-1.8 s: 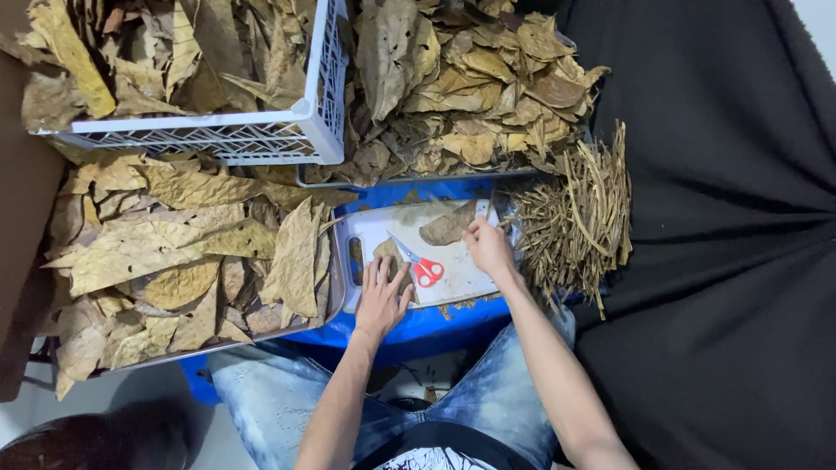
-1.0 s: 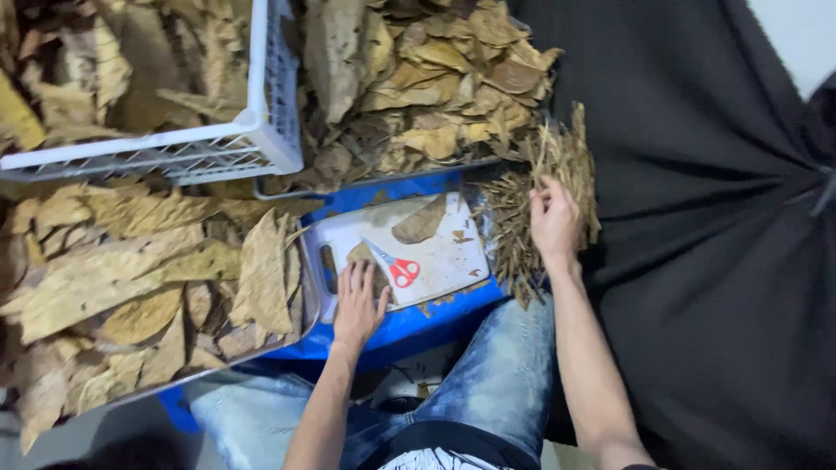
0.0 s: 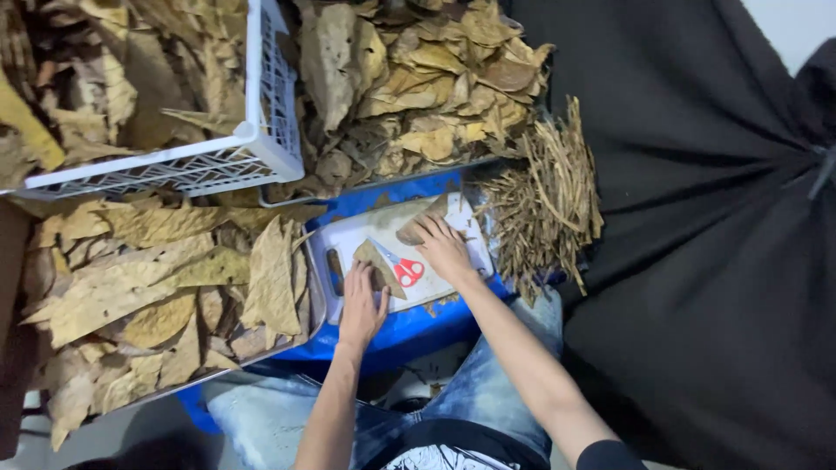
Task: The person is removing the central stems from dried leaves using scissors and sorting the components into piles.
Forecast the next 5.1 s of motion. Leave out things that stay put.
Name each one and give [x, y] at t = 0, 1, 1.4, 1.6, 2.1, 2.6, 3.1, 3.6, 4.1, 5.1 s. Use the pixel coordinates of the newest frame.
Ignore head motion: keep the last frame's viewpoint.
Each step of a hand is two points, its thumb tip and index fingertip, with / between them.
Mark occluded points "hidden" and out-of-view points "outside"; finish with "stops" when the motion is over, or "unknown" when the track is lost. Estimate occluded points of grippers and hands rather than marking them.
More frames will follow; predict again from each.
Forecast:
brown leaf half: [422, 222] [383, 269] [377, 269] [370, 273] [271, 278] [274, 260] [270, 282] stops
olive-tan leaf half: [378, 265] [363, 254] [359, 257] [361, 271] [270, 282] [289, 275] hidden hidden hidden hidden
small yellow teardrop leaf: [432, 144] [432, 144] [432, 144] [432, 144] [432, 144] [432, 144] [432, 144] [448, 109] [448, 112] [382, 264]
left hand: [388, 288]/[372, 267] [369, 293]/[378, 270] [364, 284]/[360, 257] [355, 281]/[350, 268] [277, 284]/[251, 274] [276, 292]/[264, 259] [359, 221]/[362, 187] [416, 158]/[391, 126] [414, 158]/[394, 128] [389, 311]/[399, 281]
right hand: [417, 248]/[414, 225] [378, 273]/[386, 254] [386, 268]/[386, 262] [374, 274]/[368, 263] [287, 289]/[269, 271] [304, 266]/[287, 252] [426, 128]/[427, 116] [439, 112]/[434, 107] [430, 121]/[430, 120] [390, 254]/[376, 245]

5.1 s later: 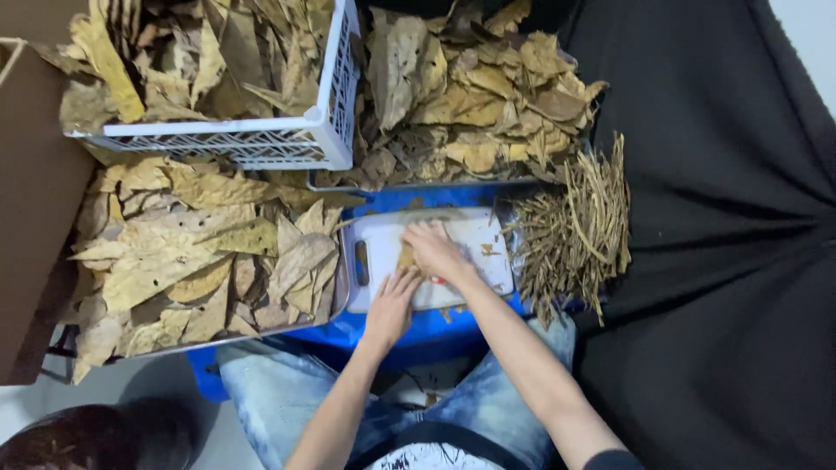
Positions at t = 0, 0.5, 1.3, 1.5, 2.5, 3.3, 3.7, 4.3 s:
red-handled scissors: [436, 278] [442, 257] [455, 273] [448, 277] [438, 266] [448, 264] stops
small yellow teardrop leaf: [409, 258] [396, 252] [390, 263] [389, 262] [387, 263] [411, 242] [412, 239] [404, 235]
left hand: [407, 304]/[421, 278] [411, 289]/[415, 260] [418, 286]/[416, 256] [419, 285]/[417, 256] [417, 286]/[418, 257] [419, 288]/[418, 270] [419, 287]/[418, 267] [417, 286]/[416, 261]
right hand: [416, 251]/[404, 240] [447, 271]/[448, 257] [458, 290]/[464, 283] [452, 296]/[459, 289] [443, 285]/[450, 274] [454, 229]/[453, 217] [466, 233]/[465, 233] [445, 265]/[449, 253]

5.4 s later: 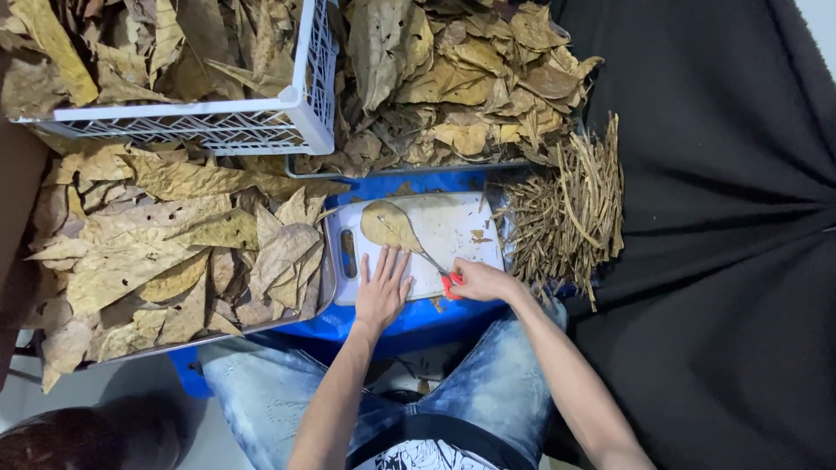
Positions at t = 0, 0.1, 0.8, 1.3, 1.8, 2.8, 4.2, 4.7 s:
red-handled scissors: [445, 275] [440, 273] [438, 267] [435, 263] [432, 262] [428, 258] [425, 258] [423, 252]
small yellow teardrop leaf: [391, 227] [391, 227] [392, 225] [392, 225] [393, 229] [401, 234] [405, 238] [407, 240]
right hand: [451, 294]/[457, 282] [446, 293]/[454, 280] [447, 284]/[453, 271] [444, 279]/[450, 267] [439, 277]/[445, 265] [434, 275]/[444, 263] [434, 268]/[442, 265] [430, 266]/[438, 260]

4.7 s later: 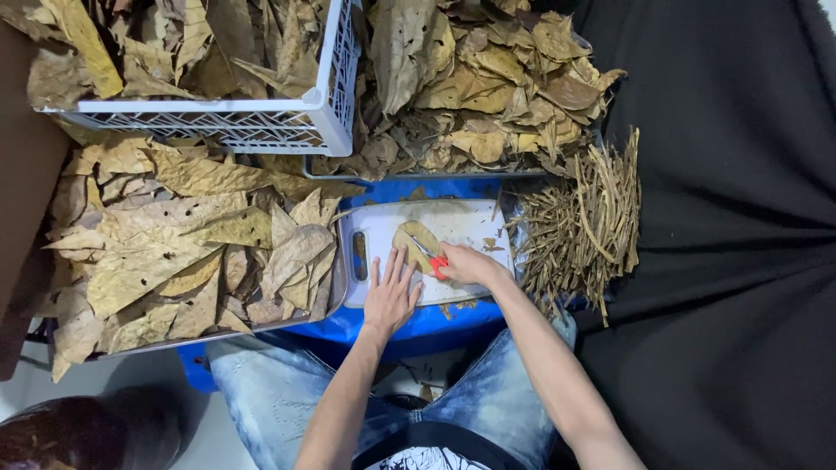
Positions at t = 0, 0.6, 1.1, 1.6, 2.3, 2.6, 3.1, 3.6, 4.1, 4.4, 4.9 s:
red-handled scissors: [432, 258] [432, 253] [443, 249] [464, 272] [458, 273] [457, 273] [452, 271] [449, 271] [448, 268] [445, 267] [441, 266]
small yellow teardrop leaf: [417, 245] [412, 250] [398, 245] stops
right hand: [439, 272]/[446, 266] [440, 267]/[445, 257] [448, 266]/[448, 250] [472, 291]/[472, 280] [467, 289]/[470, 278] [468, 285]/[469, 277] [462, 286]/[464, 278] [458, 287]/[460, 279] [454, 285]/[458, 275] [456, 281]/[457, 274] [448, 280]/[452, 274]

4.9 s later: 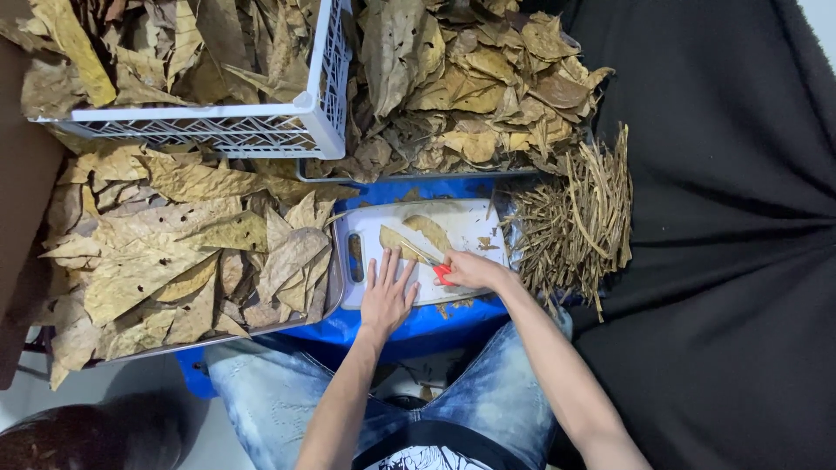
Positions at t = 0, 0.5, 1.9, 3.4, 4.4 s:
short thin leaf stem: hidden hidden hidden [413, 241] [465, 226]
right hand: [445, 281]/[449, 274] [444, 281]/[448, 273] [437, 280]/[444, 274] [446, 278]/[445, 268] [468, 232]/[472, 227]

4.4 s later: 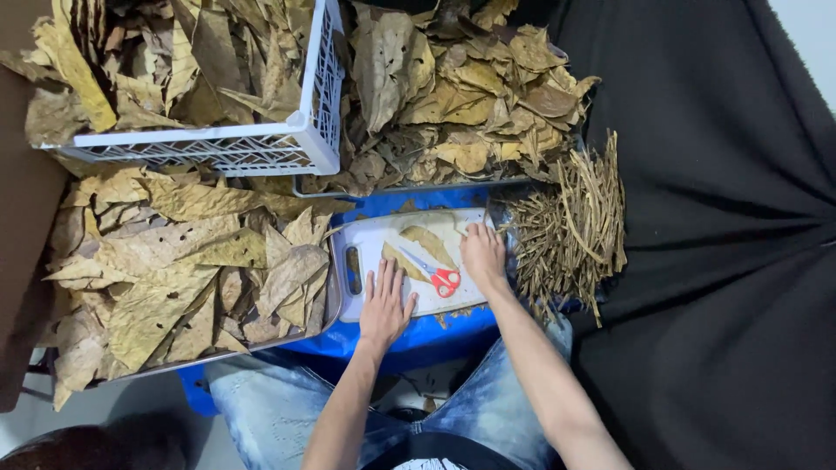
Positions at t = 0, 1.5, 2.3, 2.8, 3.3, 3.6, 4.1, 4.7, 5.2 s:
small yellow teardrop leaf: [401, 261] [402, 275] [300, 261] [299, 253] stops
narrow yellow leaf half: [428, 243] [407, 271] [306, 258] hidden hidden hidden hidden hidden hidden
broad oval leaf with holes: hidden hidden hidden hidden [461, 101] [461, 103] [458, 89] [403, 262] [410, 255]
left hand: [417, 294]/[401, 269] [399, 286]/[404, 254] [295, 272]/[296, 256] [363, 239]/[373, 213] [410, 160]/[413, 122] [411, 152]/[400, 117] [404, 143]/[405, 116] [338, 237]/[365, 223] [420, 310]/[424, 285]
right hand: [465, 239]/[468, 233] [412, 286]/[409, 263] [324, 272]/[312, 253] [441, 188]/[441, 175] [425, 133]/[425, 107] [432, 135]/[424, 116] [480, 80]/[470, 68] [436, 321]/[418, 321] [444, 276]/[436, 262]

